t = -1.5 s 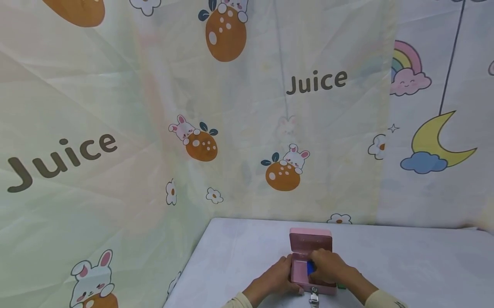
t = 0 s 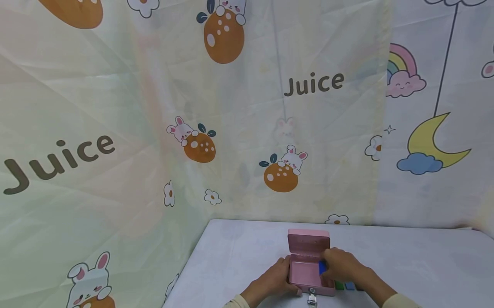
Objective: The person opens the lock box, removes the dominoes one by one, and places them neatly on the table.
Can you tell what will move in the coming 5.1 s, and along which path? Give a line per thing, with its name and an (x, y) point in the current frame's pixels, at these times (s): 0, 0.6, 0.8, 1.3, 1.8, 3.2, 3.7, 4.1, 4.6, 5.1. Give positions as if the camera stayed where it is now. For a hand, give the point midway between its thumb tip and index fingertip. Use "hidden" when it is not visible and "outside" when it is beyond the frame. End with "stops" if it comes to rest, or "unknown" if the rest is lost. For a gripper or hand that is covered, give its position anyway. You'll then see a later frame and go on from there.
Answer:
dark blue domino: (322, 268) (323, 267) (324, 267) (325, 266) (327, 265) (335, 267) (340, 268) (344, 269) (350, 271) (357, 273)
right hand: (323, 274) (324, 274) (325, 274) (325, 272) (326, 271) (336, 274) (341, 276) (344, 277) (350, 278) (357, 280)

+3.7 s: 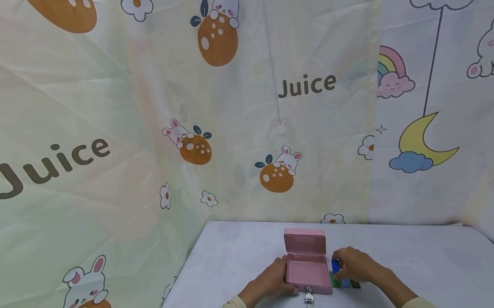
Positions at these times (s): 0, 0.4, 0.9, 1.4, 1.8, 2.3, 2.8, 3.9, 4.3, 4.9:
dark blue domino: (336, 266) (339, 267) (346, 269) (352, 270) (357, 272) (361, 274) (363, 277) stops
right hand: (337, 274) (340, 275) (346, 276) (352, 278) (357, 280) (360, 280) (364, 283) (363, 283) (363, 283) (370, 290)

